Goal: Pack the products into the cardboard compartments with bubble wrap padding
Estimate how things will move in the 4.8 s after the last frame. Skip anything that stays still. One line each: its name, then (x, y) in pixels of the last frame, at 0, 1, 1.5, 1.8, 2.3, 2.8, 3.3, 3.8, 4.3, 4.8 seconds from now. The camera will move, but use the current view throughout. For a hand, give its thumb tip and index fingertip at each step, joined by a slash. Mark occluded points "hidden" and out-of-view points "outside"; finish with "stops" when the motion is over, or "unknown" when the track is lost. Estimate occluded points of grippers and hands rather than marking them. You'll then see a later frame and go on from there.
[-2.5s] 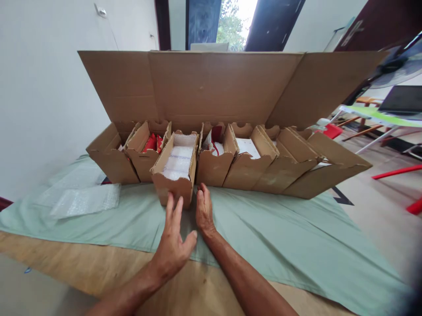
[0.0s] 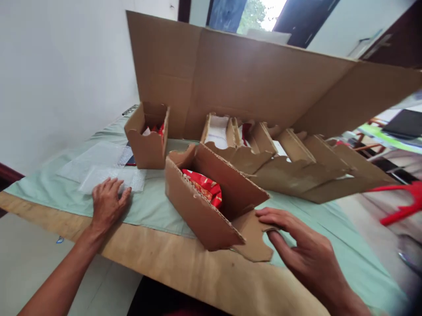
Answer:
cardboard box with red packets: (211, 202) (247, 190) (244, 185) stops
bubble wrap sheet: (113, 178) (113, 178) (117, 180) (116, 178) (221, 259) (226, 254) (199, 247) (227, 257) (216, 249) (213, 248)
left hand: (128, 188)/(125, 182) (204, 217)/(198, 191) (128, 189)/(125, 181) (122, 183)/(118, 182) (203, 271)/(198, 272) (166, 235)/(157, 226) (160, 230)/(151, 212) (189, 267)/(200, 259) (188, 251)/(191, 245) (203, 257)/(209, 235)
right hand: (266, 223)/(256, 219) (258, 220)/(255, 215) (257, 211)/(255, 203) unknown

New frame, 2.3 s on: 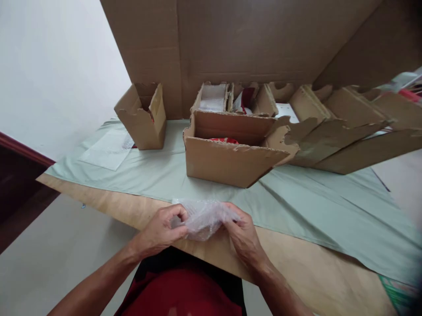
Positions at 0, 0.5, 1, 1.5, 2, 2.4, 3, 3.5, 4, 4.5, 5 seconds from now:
bubble wrap sheet: (205, 218) (214, 216) (191, 212) (212, 217) (207, 213) (206, 214) (206, 225) (209, 216) (207, 221) (186, 219) (162, 190)
left hand: (188, 227)/(184, 227) (158, 200)/(154, 195) (155, 197)/(150, 184) (173, 221)/(182, 215) (180, 214)/(185, 210) (197, 221)/(204, 203) (174, 249)/(185, 214) (160, 202)/(161, 194) (158, 200)/(155, 201) (159, 168)/(156, 152) (154, 216)/(157, 191)
right hand: (212, 211)/(208, 206) (292, 226)/(290, 221) (252, 238)/(240, 231) (260, 191)/(258, 200) (249, 238)/(241, 231) (232, 219)/(230, 204) (273, 270)/(253, 259) (267, 228)/(266, 229) (256, 228)/(255, 230) (214, 255)/(207, 227) (180, 182)/(172, 181)

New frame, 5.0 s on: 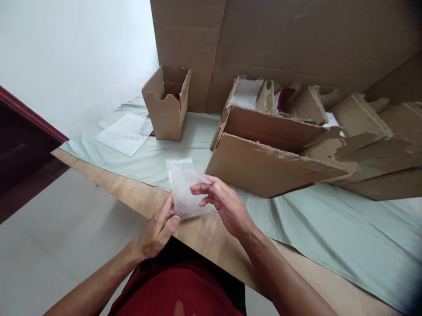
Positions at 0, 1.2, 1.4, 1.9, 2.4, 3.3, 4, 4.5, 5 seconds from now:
bubble wrap sheet: (187, 188) (181, 186) (180, 186) (184, 193) (186, 194) (185, 203) (279, 234) (303, 148) (296, 158)
left hand: (175, 213)/(177, 186) (173, 210)/(177, 213) (174, 214)/(177, 211) (171, 216)/(177, 211) (173, 212)/(176, 200) (187, 215)/(189, 200) (228, 224)/(237, 195) (228, 167)/(246, 167) (220, 160)/(227, 128)
right hand: (211, 183)/(197, 179) (186, 181)/(177, 172) (183, 183)/(177, 176) (195, 209)/(188, 207) (195, 216)/(187, 210) (200, 219)/(193, 211) (297, 238)/(296, 220) (315, 145)/(316, 148) (340, 155)/(325, 156)

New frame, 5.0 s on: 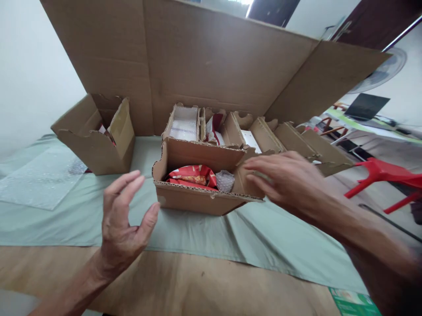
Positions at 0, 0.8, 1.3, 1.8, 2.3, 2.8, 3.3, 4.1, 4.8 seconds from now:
cardboard box with red packets: (204, 180) (214, 243) (124, 218) (128, 218) (149, 224) (153, 203) (135, 175) (143, 143) (143, 137)
bubble wrap sheet: (225, 181) (236, 220) (160, 193) (156, 185) (183, 219) (174, 218) (148, 183) hidden hidden
left hand: (154, 201)/(144, 175) (163, 280)/(155, 247) (93, 268)/(84, 238) (119, 291)/(88, 263) (94, 247)/(77, 222) (133, 243)/(125, 208) unknown
right hand: (250, 176)/(243, 176) (249, 262)/(248, 269) (171, 225)/(171, 210) (168, 209)/(170, 188) (193, 250)/(197, 218) (183, 251)/(184, 217) (154, 227)/(159, 194) (166, 217)/(158, 211) (166, 215)/(159, 211)

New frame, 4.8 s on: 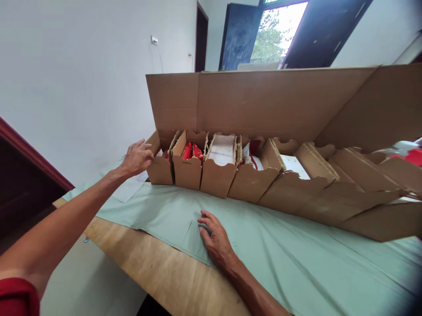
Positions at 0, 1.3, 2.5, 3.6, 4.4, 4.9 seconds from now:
cardboard box with red and white packets: (160, 159) (198, 227) (250, 203) stops
bubble wrap sheet: (130, 187) (130, 187) (133, 198) (211, 278) (219, 287) (218, 282)
left hand: (150, 161)/(154, 161) (154, 207)/(163, 201) (136, 217)/(141, 214) (170, 269)/(169, 276) (174, 263)/(174, 253) (180, 270)/(182, 238)
right hand: (201, 229)/(195, 223) (222, 271)/(225, 243) (277, 251)/(276, 243) (241, 295)/(242, 304) (248, 292)/(251, 283) (248, 284)/(252, 256)

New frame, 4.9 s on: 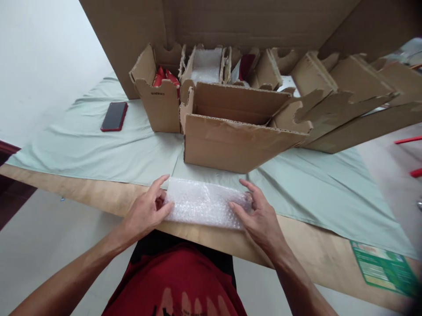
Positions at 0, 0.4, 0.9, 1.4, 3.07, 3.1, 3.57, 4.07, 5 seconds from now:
bubble wrap sheet: (206, 204) (196, 201) (192, 199) (194, 202) (210, 192) (207, 192) (253, 186) (297, 51) (212, 119)
left hand: (170, 202)/(169, 178) (165, 206)/(156, 177) (165, 213)/(158, 183) (170, 216)/(161, 186) (201, 199)/(202, 198) (202, 199)/(202, 197) (218, 191)/(211, 156) (198, 154)/(212, 152) (198, 151)/(210, 149)
right hand: (232, 199)/(237, 180) (225, 189)/(226, 167) (222, 185)/(220, 165) (194, 221)/(186, 215) (228, 228)/(219, 212) (233, 229)/(226, 207) (255, 205)/(248, 200) (308, 105)/(303, 104) (218, 132)/(205, 133)

